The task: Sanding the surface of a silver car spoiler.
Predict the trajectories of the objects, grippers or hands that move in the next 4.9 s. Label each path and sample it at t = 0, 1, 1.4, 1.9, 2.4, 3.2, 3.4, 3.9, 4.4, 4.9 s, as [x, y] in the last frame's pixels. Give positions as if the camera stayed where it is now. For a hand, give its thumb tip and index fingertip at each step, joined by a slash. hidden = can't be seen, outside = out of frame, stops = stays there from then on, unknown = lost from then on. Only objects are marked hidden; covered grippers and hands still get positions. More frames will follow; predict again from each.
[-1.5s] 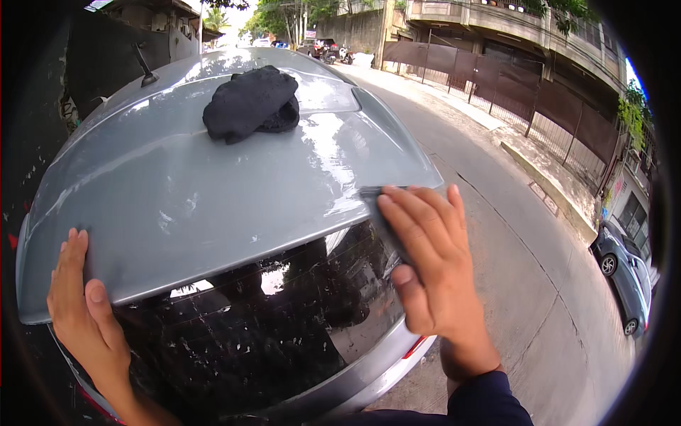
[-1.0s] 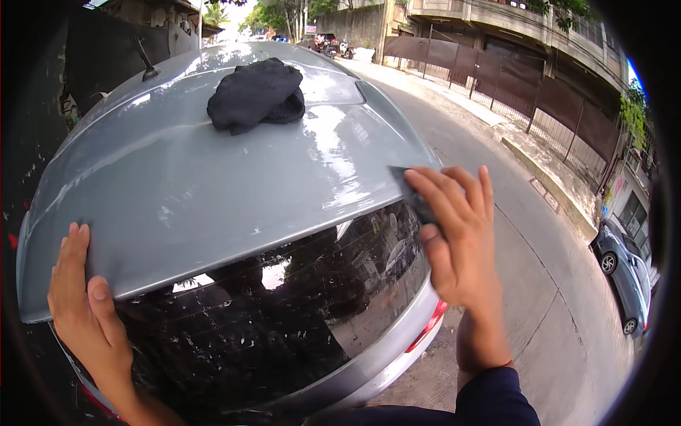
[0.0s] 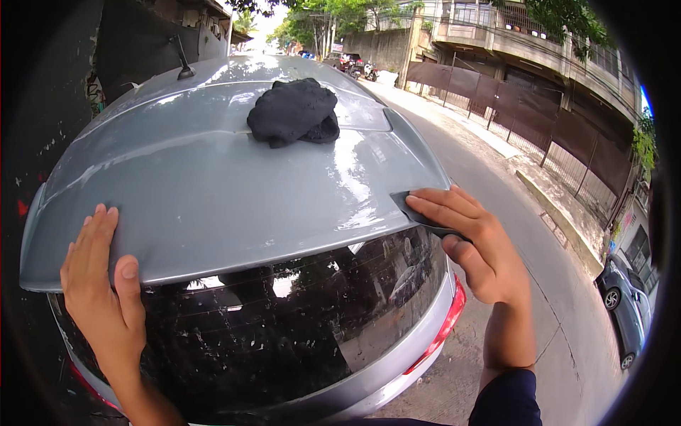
dark cloth: [294, 112] [390, 121] [178, 118] [107, 196] [101, 207] [102, 208] [104, 205] [95, 211] [94, 217] [95, 217]
dark sandpaper sheet: [420, 215] [430, 201] [350, 163] [421, 176] [343, 177] [423, 186] [421, 162] [400, 230] [326, 205] [320, 198]
left hand: [121, 253]/[106, 214] [407, 140]/[390, 118] [199, 131]/[179, 109] [121, 206]/[104, 175] [115, 212]/[98, 183] [110, 216]/[95, 187] [108, 214]/[93, 184] [103, 217]/[88, 187] [111, 218]/[92, 188] [119, 213]/[100, 185]
right hand: [441, 248]/[410, 200] [454, 236]/[433, 189] [385, 193]/[355, 160] [416, 182]/[406, 158] [366, 190]/[355, 156] [425, 188]/[421, 167] [422, 172]/[417, 150] [439, 276]/[401, 218] [357, 223]/[344, 176] [338, 202]/[332, 166]

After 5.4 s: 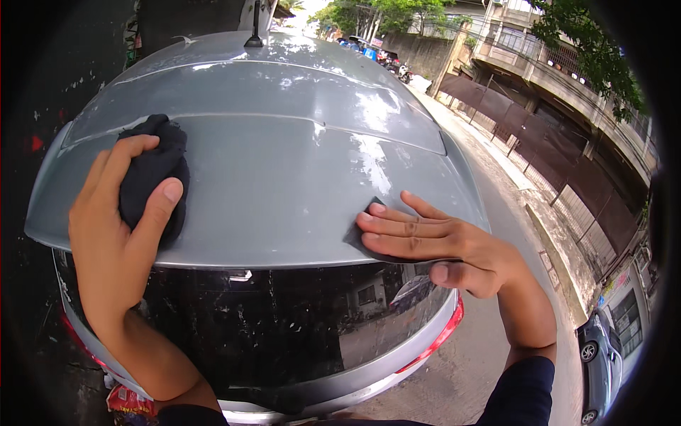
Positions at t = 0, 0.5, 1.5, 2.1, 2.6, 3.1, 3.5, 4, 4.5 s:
dark cloth: [154, 176] [145, 170] [148, 175] [140, 183] [149, 170] [137, 181] [130, 184] [139, 181] [154, 163]
dark sandpaper sheet: [378, 236] [323, 233] [385, 200] [373, 178] [346, 153] [356, 159] [363, 164] [396, 188] [427, 212]
left hand: [169, 182]/[148, 145] [161, 174]/[141, 148] [171, 175]/[144, 147] [165, 182]/[138, 154] [164, 173]/[137, 149] [157, 183]/[130, 155] [141, 188]/[121, 159] [163, 180]/[138, 149] [168, 169]/[137, 143]
right hand: [430, 279]/[371, 234] [402, 253]/[331, 230] [411, 216]/[360, 184] [410, 200]/[369, 167] [391, 176]/[341, 142] unknown

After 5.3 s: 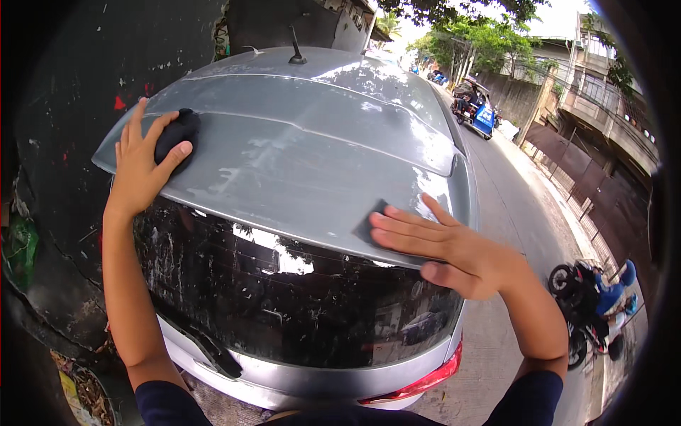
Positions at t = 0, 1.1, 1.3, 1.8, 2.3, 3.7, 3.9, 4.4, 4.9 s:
dark sandpaper sheet: [381, 229] [445, 384] [446, 393] [424, 402] [442, 282] [279, 194] [351, 220] [262, 189] [263, 189]
left hand: [184, 145]/[169, 112] [370, 279]/[380, 224] [314, 256]/[294, 204] [439, 283]/[454, 246] [210, 212]/[214, 186] [224, 206]/[217, 180] [225, 208]/[216, 183] [237, 209]/[216, 187] [233, 211]/[212, 190]
right hand: [423, 273]/[380, 229] [466, 394]/[457, 363] [469, 398]/[458, 375] [434, 412]/[420, 377] [438, 310]/[455, 262] [276, 210]/[288, 187] [323, 230]/[334, 213] [246, 206]/[260, 190] [254, 206]/[266, 193]

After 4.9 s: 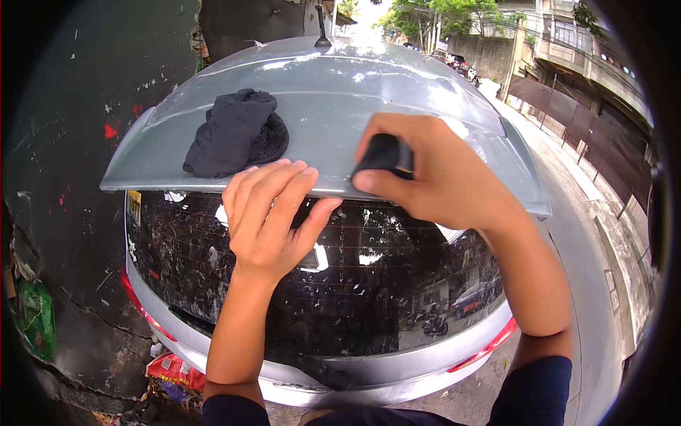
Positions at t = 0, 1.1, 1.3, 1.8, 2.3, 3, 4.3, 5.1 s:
dark sandpaper sheet: [381, 160] [469, 177] [480, 175] [472, 181] [552, 198] [365, 146] [402, 85] [420, 105]
left hand: [334, 194]/[312, 171] [339, 211]/[332, 176] [418, 232]/[430, 189] [395, 218]/[396, 179] [512, 241]/[524, 203] [306, 195]/[310, 170] [340, 196]/[338, 173] [357, 211]/[334, 191]
right hand: [375, 179]/[384, 164] [445, 188]/[453, 177] [460, 186]/[466, 178] [459, 193]/[465, 179] [539, 198]/[544, 195] [359, 166]/[370, 144] [378, 94]/[394, 95] [397, 112]/[417, 117]

